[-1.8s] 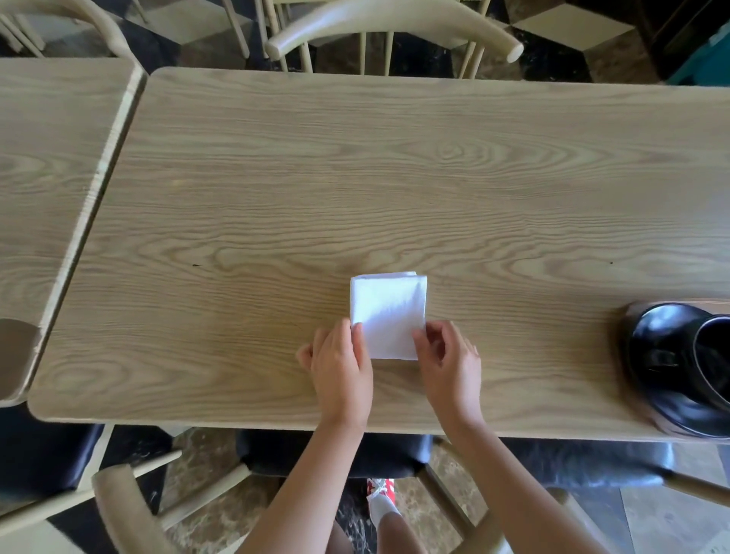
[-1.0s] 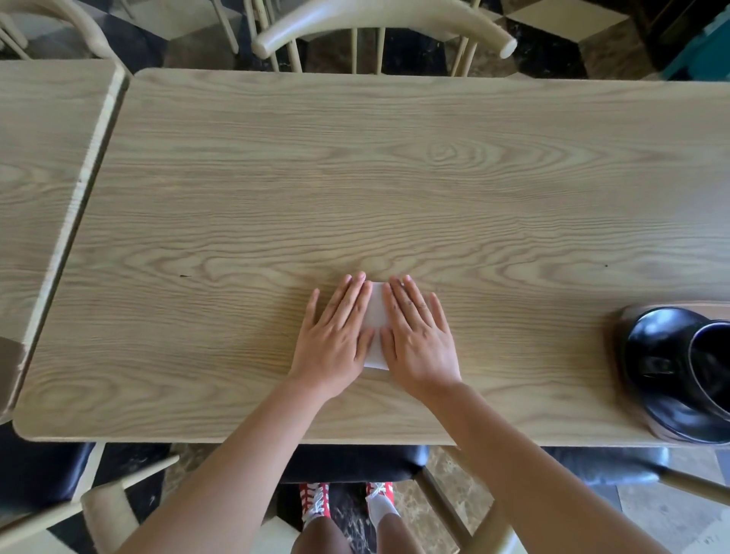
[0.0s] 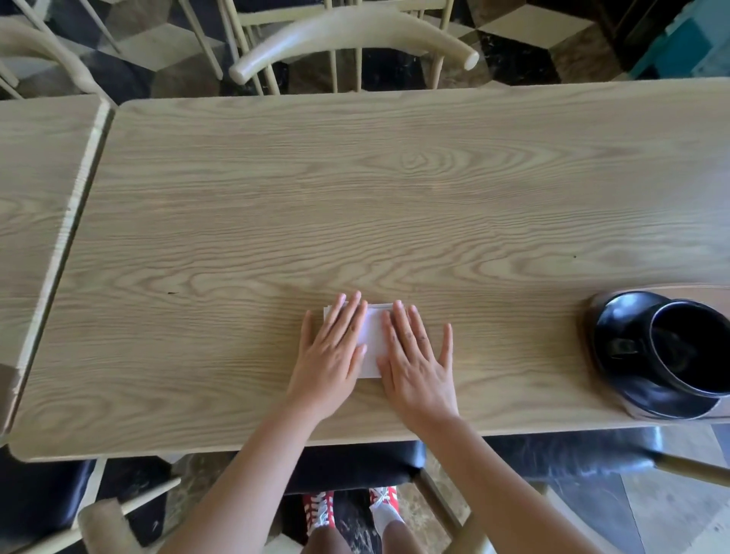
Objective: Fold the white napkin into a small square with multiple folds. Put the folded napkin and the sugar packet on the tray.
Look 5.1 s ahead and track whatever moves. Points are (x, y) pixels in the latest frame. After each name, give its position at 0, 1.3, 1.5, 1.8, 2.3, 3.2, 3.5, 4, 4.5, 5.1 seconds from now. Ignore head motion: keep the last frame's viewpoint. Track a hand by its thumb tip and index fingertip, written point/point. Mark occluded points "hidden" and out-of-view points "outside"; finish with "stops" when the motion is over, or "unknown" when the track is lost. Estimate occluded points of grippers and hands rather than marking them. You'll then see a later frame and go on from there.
white folded napkin: (371, 340) (411, 362) (381, 362) (480, 545) hidden outside outside outside outside outside
left hand: (360, 343)/(359, 304) (341, 372)/(343, 327) (283, 364)/(291, 303) (264, 456)/(266, 383) unknown
right hand: (384, 353)/(391, 313) (458, 282)/(454, 295) (472, 326)/(443, 287) (600, 424)/(570, 343) unknown

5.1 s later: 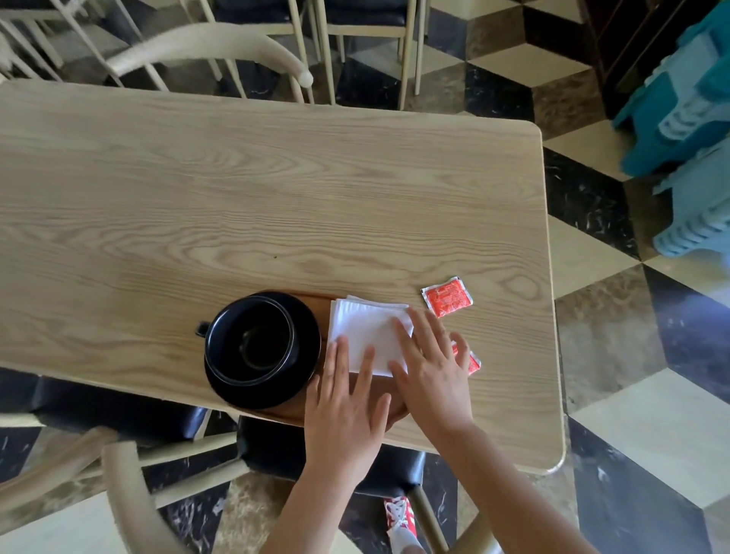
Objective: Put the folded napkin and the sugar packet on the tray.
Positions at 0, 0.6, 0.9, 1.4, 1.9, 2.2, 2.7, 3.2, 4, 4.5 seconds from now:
red sugar packet: (447, 297) (447, 297) (447, 297) (461, 309) (500, 360) (454, 364) (423, 348) (402, 335) (349, 354) (337, 404)
red sugar packet: (469, 361) (469, 361) (469, 361) (461, 363) (443, 351) (436, 350) (419, 343) (395, 339) (352, 359) (338, 405)
left hand: (384, 391)/(366, 350) (384, 399)/(366, 360) (439, 352)/(426, 344) (437, 387)/(431, 368) (430, 353)/(450, 350) (443, 361)/(457, 353) (386, 335)/(390, 339) (371, 348)/(397, 362) (315, 349)/(317, 339) (311, 390)/(317, 382)
right hand: (399, 368)/(402, 329) (423, 344)/(421, 318) (465, 300)/(461, 264) (460, 308)/(472, 292) (510, 349)/(506, 349) (455, 348)/(451, 335) (439, 344)/(436, 339) (413, 354)/(410, 339) (384, 351)/(386, 363) (362, 407)/(357, 406)

